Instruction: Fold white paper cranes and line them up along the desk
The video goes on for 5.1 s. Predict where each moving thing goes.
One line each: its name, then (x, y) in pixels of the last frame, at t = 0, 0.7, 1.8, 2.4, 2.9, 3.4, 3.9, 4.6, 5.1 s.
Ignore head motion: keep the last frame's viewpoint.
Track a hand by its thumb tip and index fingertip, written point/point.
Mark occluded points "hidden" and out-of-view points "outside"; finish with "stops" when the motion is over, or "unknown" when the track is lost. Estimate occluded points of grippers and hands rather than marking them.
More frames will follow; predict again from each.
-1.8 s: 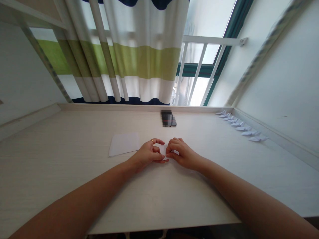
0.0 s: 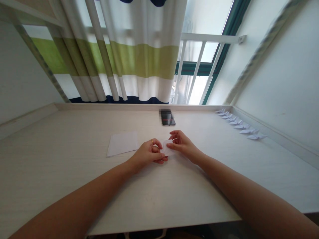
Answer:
partly folded white origami paper: (168, 149) (166, 148) (166, 148) (165, 157) (164, 158) (164, 159) (164, 159) (164, 161) (165, 164)
left hand: (169, 154)/(161, 148) (168, 151)/(157, 145) (169, 152)/(158, 144) (162, 155)/(161, 147) (161, 155)/(160, 152) (162, 154)/(161, 151) (160, 154)/(161, 154) (160, 153)/(163, 156) (160, 160)/(163, 163)
right hand: (168, 144)/(169, 134) (166, 144)/(166, 141) (168, 144)/(168, 139) (168, 152)/(164, 150) (168, 153)/(165, 153) (167, 152)/(167, 153) (168, 153)/(166, 155) (169, 155)/(166, 158) (173, 160)/(169, 164)

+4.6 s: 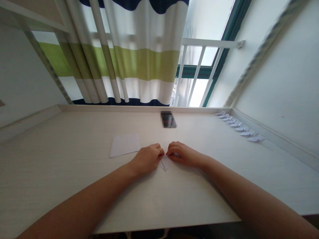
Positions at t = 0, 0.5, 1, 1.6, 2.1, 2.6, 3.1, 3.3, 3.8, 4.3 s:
left hand: (161, 155)/(164, 157) (161, 161)/(165, 164) (160, 161)/(165, 160) (163, 161)/(160, 163) (163, 161)/(159, 164) (164, 160)/(158, 165) (164, 159)/(152, 167) (163, 160)/(153, 168) (167, 158)/(164, 157) (166, 153)/(165, 158)
right hand: (170, 156)/(167, 159) (174, 161)/(170, 165) (173, 163)/(172, 167) (175, 162)/(175, 167) (174, 162)/(169, 164) (174, 161)/(170, 161) (180, 160)/(171, 158) (179, 160)/(170, 159) (177, 162)/(173, 167) (168, 161)/(166, 159)

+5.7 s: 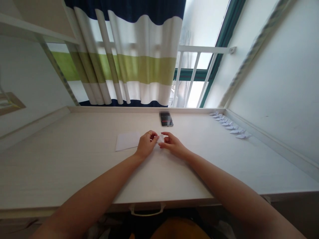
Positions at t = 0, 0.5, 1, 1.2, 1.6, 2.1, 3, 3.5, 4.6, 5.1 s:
left hand: (158, 136)/(158, 137) (158, 136)/(156, 133) (160, 141)/(157, 134) (164, 149)/(160, 138) (165, 147)/(162, 135) (162, 140)/(159, 137) (160, 137)/(156, 133) (160, 139)/(157, 135) stops
right hand: (159, 143)/(160, 134) (163, 140)/(163, 131) (168, 134)/(168, 129) (167, 135)/(171, 134) (168, 134)/(169, 133) (161, 143)/(164, 132) (167, 137)/(167, 134) (167, 139)/(168, 135) (169, 140)/(165, 135) (168, 141)/(161, 142)

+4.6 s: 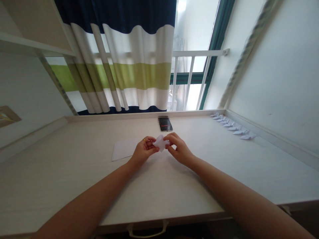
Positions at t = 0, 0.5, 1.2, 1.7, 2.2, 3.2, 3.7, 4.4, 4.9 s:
left hand: (160, 149)/(156, 141) (159, 147)/(157, 140) (159, 144)/(156, 140) (161, 146)/(155, 142) (161, 147)/(154, 142) (160, 143)/(152, 136) (162, 151)/(160, 145) stops
right hand: (168, 146)/(163, 141) (167, 147)/(159, 148) (164, 150)/(159, 149) (164, 151)/(161, 153) (164, 151)/(161, 155) (161, 148)/(163, 146) (165, 149)/(165, 147) (162, 147)/(167, 149) (164, 145)/(169, 149)

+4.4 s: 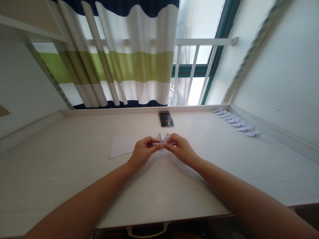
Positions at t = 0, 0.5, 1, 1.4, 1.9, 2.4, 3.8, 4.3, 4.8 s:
left hand: (163, 145)/(160, 143) (161, 142)/(160, 141) (160, 140)/(157, 140) (159, 139)/(157, 140) (159, 139)/(156, 140) (159, 141)/(157, 139) (156, 136)/(156, 137) (162, 143)/(152, 137) (163, 144)/(152, 137)

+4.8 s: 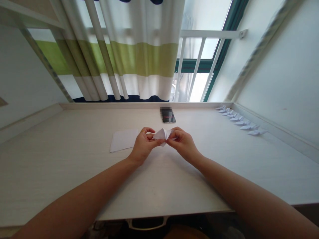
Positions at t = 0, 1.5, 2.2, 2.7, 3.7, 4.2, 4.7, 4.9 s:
left hand: (165, 140)/(154, 132) (161, 133)/(158, 133) (163, 139)/(157, 131) (165, 145)/(162, 132) (167, 144)/(164, 138) stops
right hand: (166, 140)/(171, 143) (167, 139)/(172, 141) (166, 141)/(168, 136) (165, 140)/(167, 132) (167, 135)/(166, 139) (169, 132)/(167, 137) stops

